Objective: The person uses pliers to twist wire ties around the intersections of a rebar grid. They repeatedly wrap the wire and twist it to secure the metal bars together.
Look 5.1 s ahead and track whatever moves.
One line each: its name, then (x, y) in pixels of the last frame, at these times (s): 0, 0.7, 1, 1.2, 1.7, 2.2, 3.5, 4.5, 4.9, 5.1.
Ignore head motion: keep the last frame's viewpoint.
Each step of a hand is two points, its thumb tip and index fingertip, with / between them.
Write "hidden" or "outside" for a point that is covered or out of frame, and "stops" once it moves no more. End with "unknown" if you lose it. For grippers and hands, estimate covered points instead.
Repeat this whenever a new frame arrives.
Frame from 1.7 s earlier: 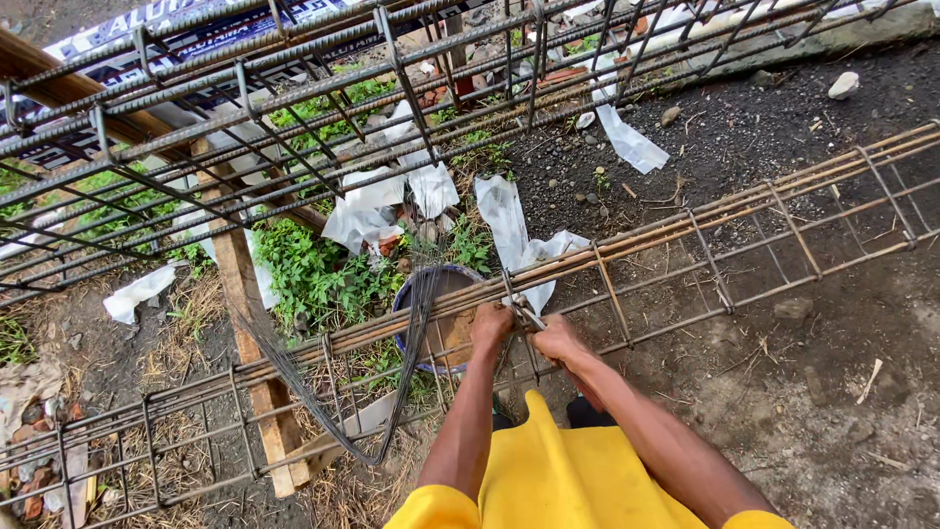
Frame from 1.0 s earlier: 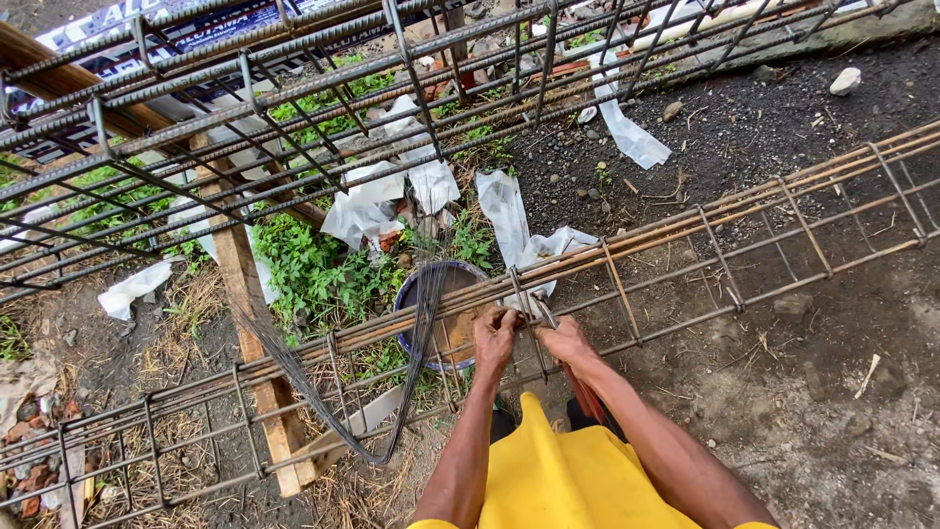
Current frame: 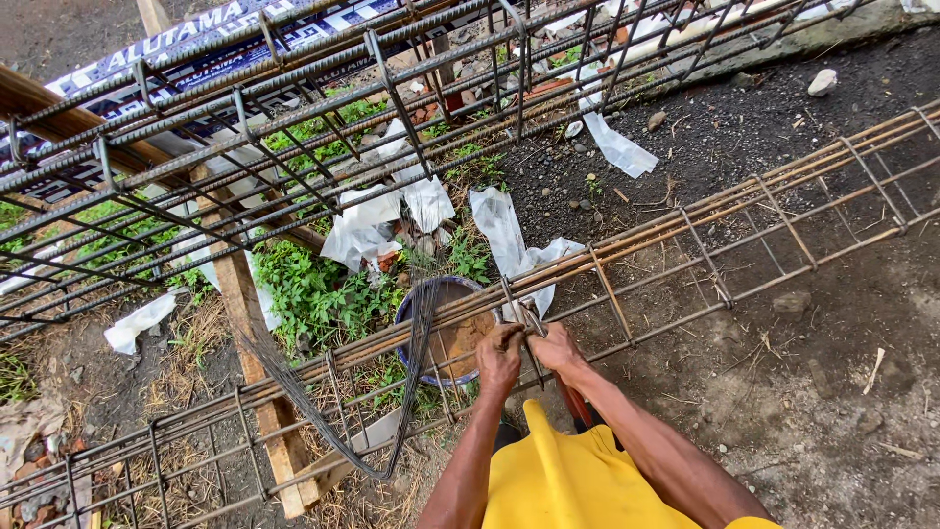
red-handled pliers: (558, 367) (559, 372) (559, 369) (558, 362) (559, 362) (546, 342) (532, 333) (611, 354) (613, 334) (589, 302)
right hand: (533, 344)/(528, 350) (532, 339)/(533, 347) (532, 336)/(534, 344) (530, 338)/(534, 340) (530, 338)/(532, 341) (525, 347)/(526, 352) (522, 344)/(527, 343) (575, 336)/(578, 322) (624, 342)/(592, 336) (592, 321)/(582, 318)

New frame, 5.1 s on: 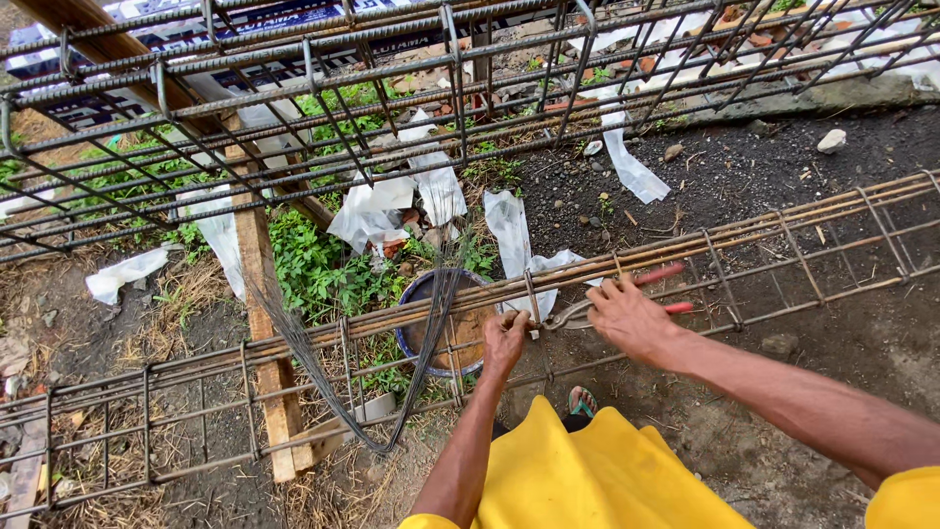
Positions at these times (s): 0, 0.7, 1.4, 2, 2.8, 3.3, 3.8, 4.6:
red-handled pliers: (617, 303) (588, 296) (593, 316) (592, 302) (596, 300) (606, 303) (611, 307) (598, 432)
left hand: (529, 315)/(534, 325) (530, 310)/(537, 323) (586, 344)/(580, 313) (582, 325)/(580, 301) (587, 323)/(586, 300) (597, 320)/(591, 304) (610, 322)/(597, 309) (576, 416)/(573, 428)
right hand: (618, 321)/(607, 318) (592, 312)/(579, 293) (602, 335)/(614, 331) (626, 298)/(602, 278) (648, 295)/(600, 283) (633, 300)/(620, 278) (640, 301)/(641, 294) (647, 455)/(644, 444)

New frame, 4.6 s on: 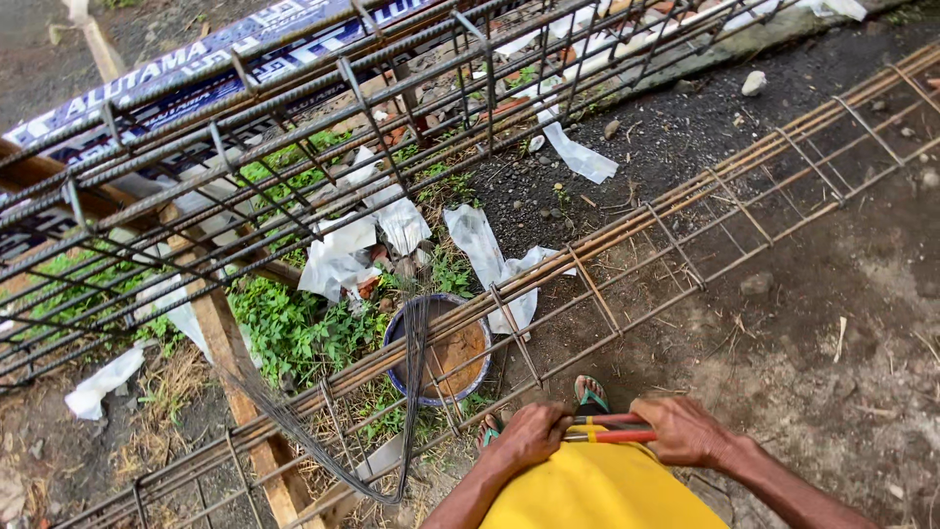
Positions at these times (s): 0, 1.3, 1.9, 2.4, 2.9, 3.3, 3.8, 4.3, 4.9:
red-handled pliers: (595, 428) (665, 401) (688, 346) (619, 339) (638, 354) (688, 339) (632, 323) (633, 332) (623, 337)
left hand: (569, 419)/(569, 431) (573, 352)/(583, 359) (578, 337)/(586, 343) (577, 332)/(581, 336) (586, 347)/(585, 351) (579, 303)/(574, 311) (565, 294)/(562, 301) (577, 282)/(579, 287) (587, 279)/(592, 284)
right hand: (647, 437)/(642, 426) (700, 417)/(691, 394) (680, 353)/(670, 344) (626, 354)/(608, 328) (639, 362)/(620, 341) (651, 328)/(649, 330) (601, 312)/(598, 316) (599, 308)/(594, 312) (593, 311)/(592, 318)

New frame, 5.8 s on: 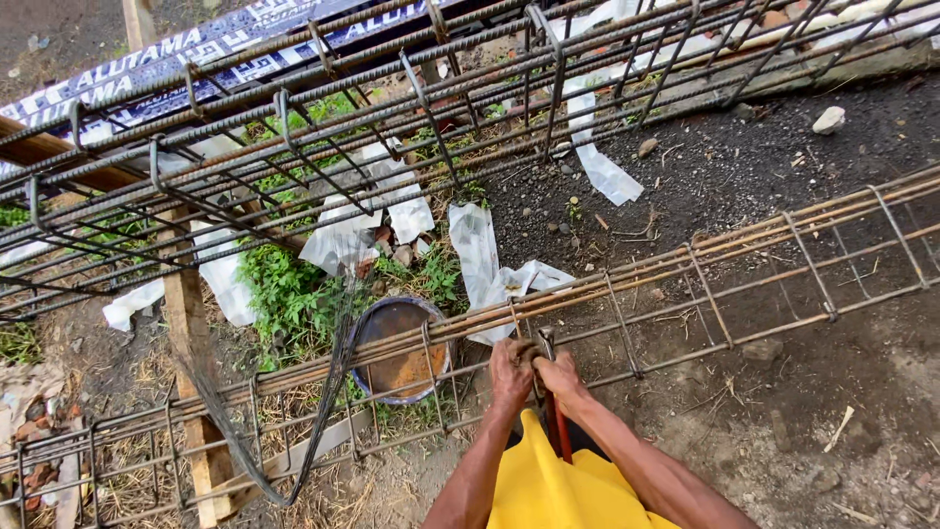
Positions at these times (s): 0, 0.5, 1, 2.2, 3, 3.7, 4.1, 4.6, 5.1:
red-handled pliers: (555, 394) (558, 395) (570, 386) (567, 367) (539, 350) (551, 327) (552, 356) (554, 347) (554, 337)
left hand: (530, 344)/(529, 344) (524, 342)/(515, 342) (530, 344)/(520, 359) (513, 333)/(520, 340) (520, 362)/(514, 368) (517, 359)/(523, 356) (520, 359)/(519, 360) (512, 356)/(509, 366) (522, 360)/(515, 362)
right hand: (537, 362)/(538, 368) (542, 359)/(541, 367) (531, 355)/(541, 358) (531, 375)/(537, 362) (524, 356)/(531, 360) (541, 341)/(551, 343) (524, 360)/(526, 360) (549, 364)/(554, 363) (530, 347)/(525, 349)

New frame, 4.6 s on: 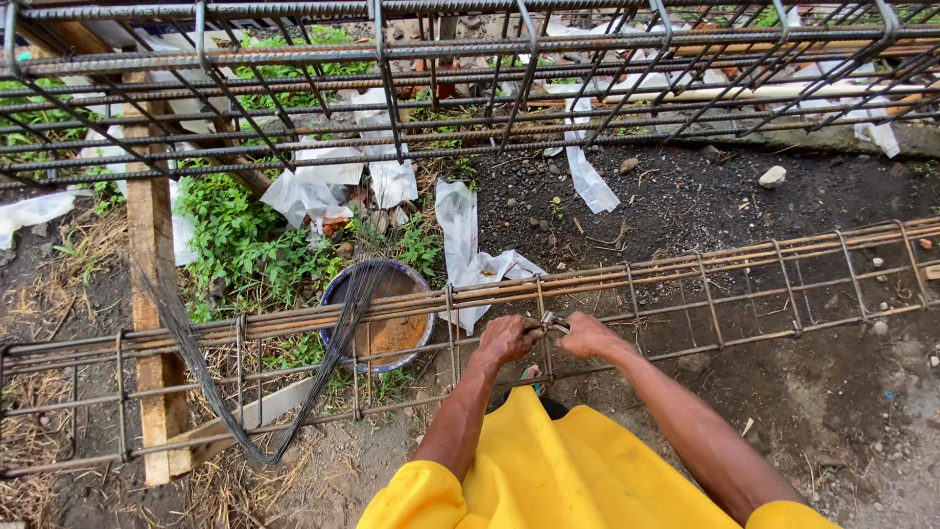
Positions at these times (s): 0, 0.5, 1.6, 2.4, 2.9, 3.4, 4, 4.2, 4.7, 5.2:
red-handled pliers: (570, 332) (578, 322) (632, 340) (598, 314) (600, 310) (608, 307) (608, 304) (609, 302) (609, 299) (614, 310)
left hand: (542, 333)/(534, 343) (534, 342)/(523, 343) (540, 333)/(536, 336) (543, 325)/(542, 329) (549, 327)/(547, 323) (596, 336)/(592, 312) (615, 324)/(605, 315) (620, 320)/(616, 315) (610, 313)/(604, 308) (627, 333)/(603, 302)
right hand: (564, 347)/(565, 347) (553, 328)/(545, 329) (653, 361)/(620, 340) (607, 331)/(596, 314) (608, 318)/(613, 318) (608, 332)/(606, 313) (611, 304)/(615, 296) (600, 321)/(591, 281) (608, 270)/(636, 248) (659, 264)/(625, 281)

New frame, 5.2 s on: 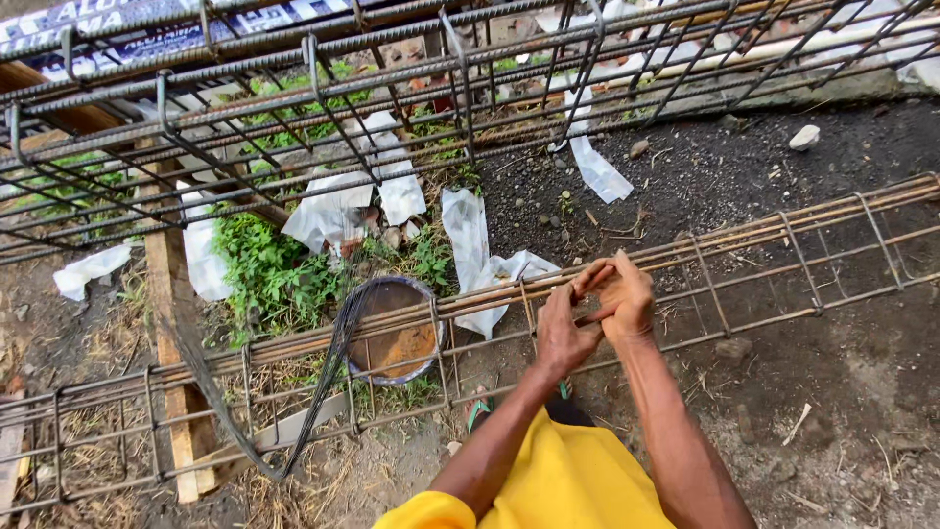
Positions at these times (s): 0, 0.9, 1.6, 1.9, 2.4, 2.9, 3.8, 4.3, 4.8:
red-handled pliers: (587, 304) (587, 300) (578, 285) (578, 287) (569, 285) (616, 298) (606, 437) (615, 463) (624, 451)
bent bundle of dark tie wire: (326, 382) (326, 382) (326, 382) (326, 382) (326, 382) (326, 382) (316, 405) (464, 378) (500, 367)
left hand: (610, 326)/(583, 296) (591, 310)/(581, 290) (592, 307)/(587, 306) (581, 299)/(564, 271) (580, 299)/(565, 310) (521, 318)/(515, 297) (313, 420)/(307, 406) (483, 382)/(482, 370) (526, 358)/(516, 354)
right hand: (621, 253)/(589, 275) (586, 269)/(593, 261) (551, 274)/(595, 250) (590, 242)/(582, 250) (582, 232)/(568, 264) (599, 243)/(598, 274) (560, 393)/(584, 413) (570, 414)/(597, 434) (587, 420)/(580, 421)

